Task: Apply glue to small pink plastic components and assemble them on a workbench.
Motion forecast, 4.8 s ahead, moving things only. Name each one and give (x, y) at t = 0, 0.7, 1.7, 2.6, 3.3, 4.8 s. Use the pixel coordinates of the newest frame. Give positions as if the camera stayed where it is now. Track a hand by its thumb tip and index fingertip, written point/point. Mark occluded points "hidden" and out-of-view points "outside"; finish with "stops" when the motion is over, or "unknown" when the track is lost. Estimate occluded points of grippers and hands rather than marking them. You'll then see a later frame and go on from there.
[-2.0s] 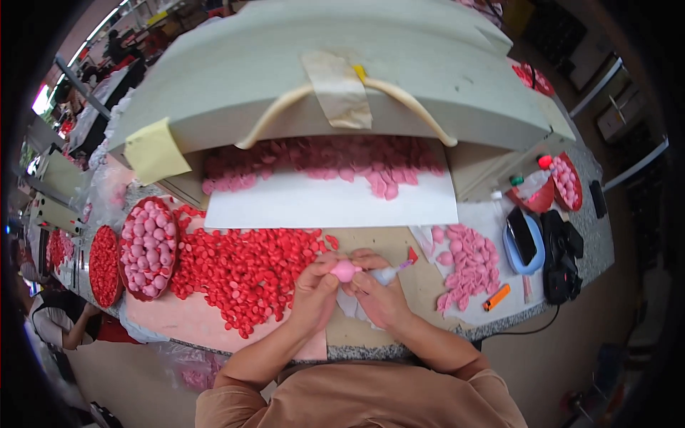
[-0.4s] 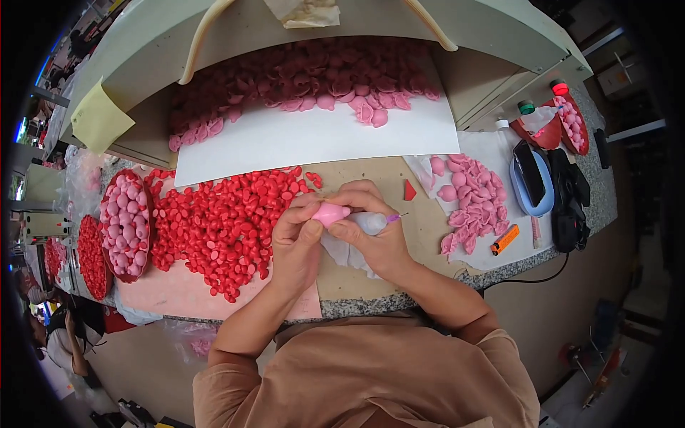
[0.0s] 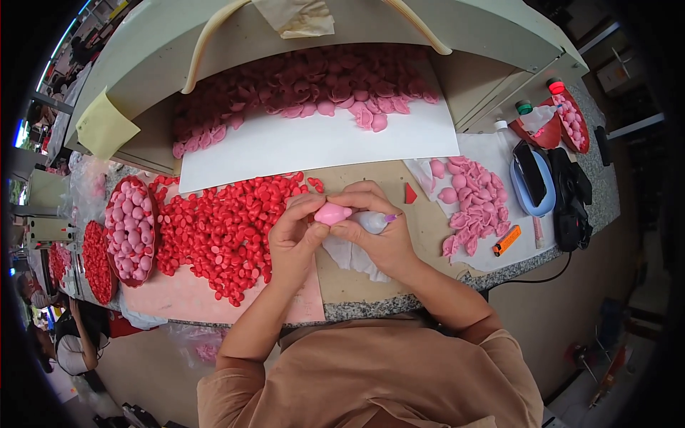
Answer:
right hand: (337, 229)/(333, 201) (339, 223)/(340, 213) (337, 230)/(335, 202) (334, 231)/(337, 204) (336, 227)/(337, 202) (338, 227)/(339, 198)

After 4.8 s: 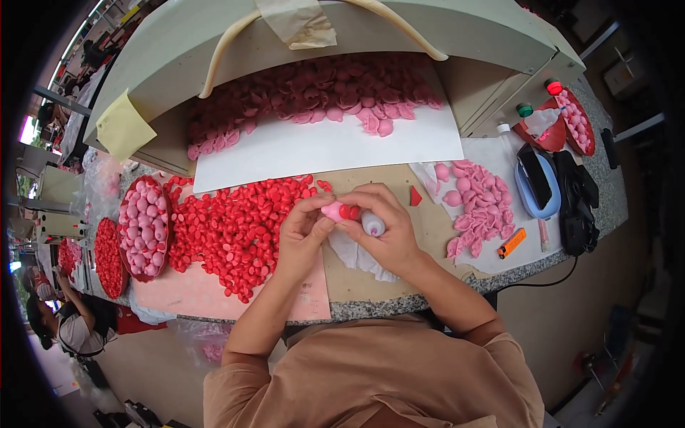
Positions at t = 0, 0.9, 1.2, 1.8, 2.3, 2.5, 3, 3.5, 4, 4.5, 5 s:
small glue bottle with purple needle tip: (372, 224) (382, 199) (383, 200) (381, 203) (379, 203) (380, 203) (383, 210) (382, 207) (382, 201) (381, 204) (389, 199)
right hand: (344, 226)/(345, 199) (355, 206)/(346, 197) (355, 210)/(346, 200) (353, 213)/(346, 203) (351, 214)/(346, 202) (352, 214)/(346, 202) (353, 221)/(346, 205) (353, 217)/(347, 204) (353, 210)/(345, 202) stops

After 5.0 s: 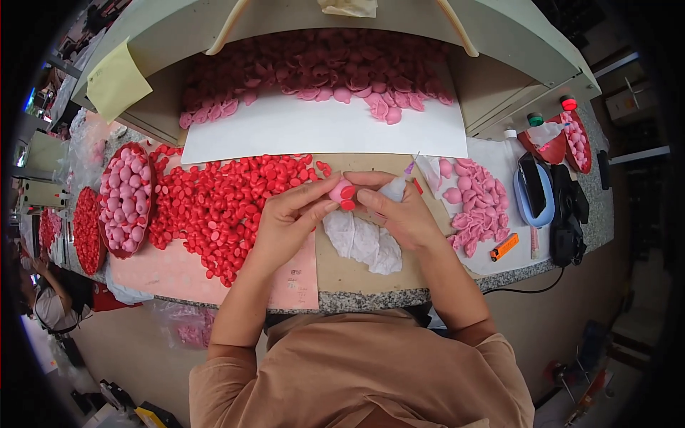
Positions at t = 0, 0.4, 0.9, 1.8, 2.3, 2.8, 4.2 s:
pink plastic toy body with red feet: (342, 193) (340, 194) (340, 200) (336, 187) (299, 164) (337, 192) (304, 172)
small glue bottle with purple needle tip: (394, 188) (392, 192) (387, 194) (385, 198) (367, 228) (374, 183) (389, 182)
crumpled white cloth: (362, 241) (362, 241) (362, 241) (362, 241) (365, 244) (345, 192) (358, 185)
left hand: (331, 204)/(335, 177) (327, 200)/(333, 174) (328, 207)/(334, 186) (333, 201)/(332, 172) (303, 180)/(289, 149) (336, 204)/(331, 179) (280, 167)/(314, 166)
right hand: (359, 197)/(348, 180) (358, 199)/(349, 182) (355, 204)/(348, 191) (355, 199)/(348, 181) (362, 230)/(357, 219) (347, 170)/(350, 161) (381, 184)/(367, 165)

